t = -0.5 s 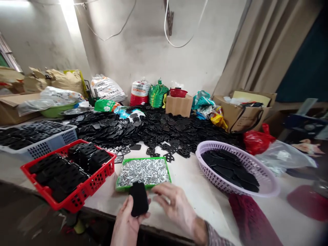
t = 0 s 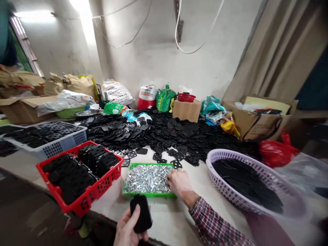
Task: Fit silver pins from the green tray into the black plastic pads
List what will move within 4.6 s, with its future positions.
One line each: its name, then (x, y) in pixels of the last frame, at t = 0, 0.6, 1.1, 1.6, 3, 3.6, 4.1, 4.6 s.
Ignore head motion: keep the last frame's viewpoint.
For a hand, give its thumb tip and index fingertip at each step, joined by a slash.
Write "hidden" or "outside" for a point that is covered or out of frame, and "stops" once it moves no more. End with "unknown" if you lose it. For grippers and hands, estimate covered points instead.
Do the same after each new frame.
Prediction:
solid black plastic pad: (141, 213) (146, 210) (143, 213) (159, 219) (159, 227) (143, 220) (148, 217) (155, 222)
perforated black plastic plate: (176, 164) (175, 164) (180, 171) (171, 188) (159, 227) (143, 221) (148, 218) (155, 223)
small silver pin: hidden hidden hidden hidden hidden hidden (161, 189) (163, 198)
left hand: (143, 205)/(144, 209) (138, 201)/(146, 200) (139, 207)/(142, 204) (148, 208)/(158, 208) (154, 217)/(156, 212) (143, 214)/(147, 215) (148, 210)/(150, 204) (156, 214)/(159, 209)
right hand: (169, 181)/(169, 183) (177, 164)/(178, 165) (182, 175)/(182, 167) (178, 189)/(175, 187) (168, 209)/(161, 207) (158, 183)/(158, 188) (161, 185)/(161, 188) (165, 201)/(163, 194)

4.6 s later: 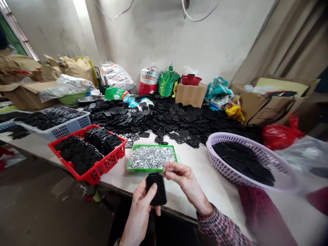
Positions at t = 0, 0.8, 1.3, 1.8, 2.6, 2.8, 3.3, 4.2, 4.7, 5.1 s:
solid black plastic pad: (156, 189) (159, 193) (164, 194) (154, 192) (152, 185) (154, 183) (155, 184) (157, 180) (153, 184) (128, 203)
perforated black plastic plate: (156, 189) (159, 192) (164, 193) (154, 192) (152, 185) (154, 183) (155, 184) (155, 184) (154, 184) (129, 202)
small silver pin: hidden hidden hidden hidden hidden (166, 158) (165, 161) (165, 176) hidden hidden
left hand: (157, 183)/(160, 180) (158, 186)/(158, 177) (158, 189)/(164, 188) (145, 186)/(150, 178) (152, 179)/(148, 167) (155, 177)/(151, 166) (157, 178)/(152, 167) (161, 182)/(153, 165) (163, 192)/(156, 169) (123, 192)/(136, 180)
right hand: (166, 173)/(164, 168) (166, 175)/(161, 168) (168, 183)/(167, 171) (172, 166)/(167, 165) (165, 160)/(164, 162) (166, 156)/(165, 159) (167, 159)/(166, 160) (168, 175)/(162, 159) (158, 178)/(153, 170) (128, 184)/(125, 186)

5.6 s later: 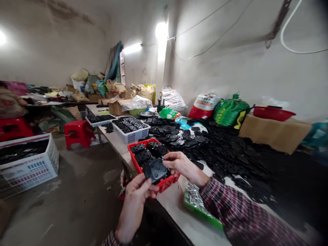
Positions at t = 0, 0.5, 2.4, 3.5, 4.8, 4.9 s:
solid black plastic pad: (156, 171) (140, 146) hidden hidden hidden hidden
perforated black plastic plate: (156, 170) (140, 146) hidden hidden hidden hidden
solid black plastic pad: hidden hidden hidden outside (245, 241) (236, 233)
left hand: (153, 180)/(154, 175) (128, 149)/(130, 147) unknown
right hand: (163, 163)/(162, 164) (144, 143)/(145, 142) outside outside (296, 243)/(268, 216) (300, 241)/(276, 219)

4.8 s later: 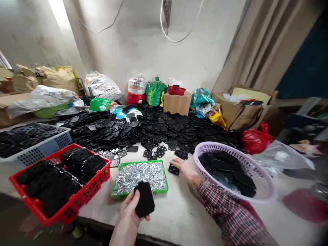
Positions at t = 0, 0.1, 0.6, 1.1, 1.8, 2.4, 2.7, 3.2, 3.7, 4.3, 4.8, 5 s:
solid black plastic pad: (144, 199) (139, 197) (142, 197) (132, 202) (130, 198) (144, 197) (143, 191) (145, 200) (146, 203) (143, 203) (130, 199) (130, 200)
perforated black plastic plate: (174, 169) (174, 169) (174, 169) (177, 180) (178, 179) (165, 178) (145, 187) (146, 198) (146, 202) (143, 202) (130, 198) (130, 200)
left hand: (141, 189)/(141, 189) (139, 190)/(137, 189) (137, 192)/(136, 187) (130, 191)/(130, 188) (129, 193)/(130, 189) (139, 191)/(140, 187) (141, 195)/(140, 190) (142, 195)/(141, 186) (143, 196)/(144, 189) (141, 202)/(135, 193) (126, 193)/(128, 188) (128, 193)/(130, 188)
right hand: (181, 170)/(172, 162) (182, 168)/(175, 162) (176, 172)/(174, 163) (181, 175)/(175, 170) (174, 172)/(174, 174) (167, 180)/(163, 168) (146, 199)/(140, 185) (152, 193)/(149, 183) (150, 194)/(147, 189) (151, 185)/(148, 187) (147, 179)/(145, 184) (149, 177)/(147, 180)

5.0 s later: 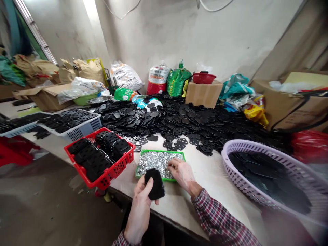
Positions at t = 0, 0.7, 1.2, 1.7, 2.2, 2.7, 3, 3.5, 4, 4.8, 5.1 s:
solid black plastic pad: (154, 184) (165, 187) (169, 186) (169, 185) (166, 191) (158, 188) (158, 189) (157, 183) (162, 180) (162, 185) (145, 194)
perforated black plastic plate: (154, 183) (165, 186) (169, 186) (169, 185) (166, 191) (159, 188) (159, 189) hidden hidden hidden (146, 193)
small silver pin: hidden hidden hidden hidden hidden hidden hidden (172, 166) (172, 176) hidden hidden
left hand: (153, 177)/(154, 173) (164, 180)/(165, 174) (169, 180)/(170, 174) (170, 183)/(166, 175) (158, 180)/(164, 173) (153, 180)/(156, 172) (157, 180)/(155, 171) (165, 179)/(155, 167) (172, 182)/(162, 166) (172, 192)/(165, 171) (150, 189)/(155, 173)
right hand: (170, 166)/(168, 169) (171, 175)/(170, 173) (175, 169)/(175, 170) (174, 171)/(174, 175) (171, 177)/(165, 169) (179, 167)/(178, 173) (172, 169)/(171, 174) (174, 167)/(170, 163) (173, 177)/(172, 177) (168, 182)/(163, 174) (149, 182)/(144, 179)

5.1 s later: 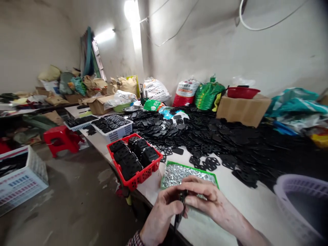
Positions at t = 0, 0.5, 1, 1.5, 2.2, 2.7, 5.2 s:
solid black plastic pad: (180, 208) (160, 180) (156, 179) (133, 146) (133, 136) (134, 139) hidden
perforated black plastic plate: (181, 208) (160, 179) (156, 179) (133, 145) (133, 136) (134, 138) hidden
left hand: (185, 205)/(188, 190) (158, 180)/(160, 171) (151, 175)/(153, 166) (128, 144)/(128, 140) (129, 130)/(129, 131) (132, 132)/(132, 133) outside/(227, 232)
right hand: (185, 197)/(178, 192) (162, 170)/(159, 166) (158, 167)/(153, 167) (138, 142)/(137, 141) (135, 133)/(137, 134) (136, 136)/(139, 136) outside/(269, 225)

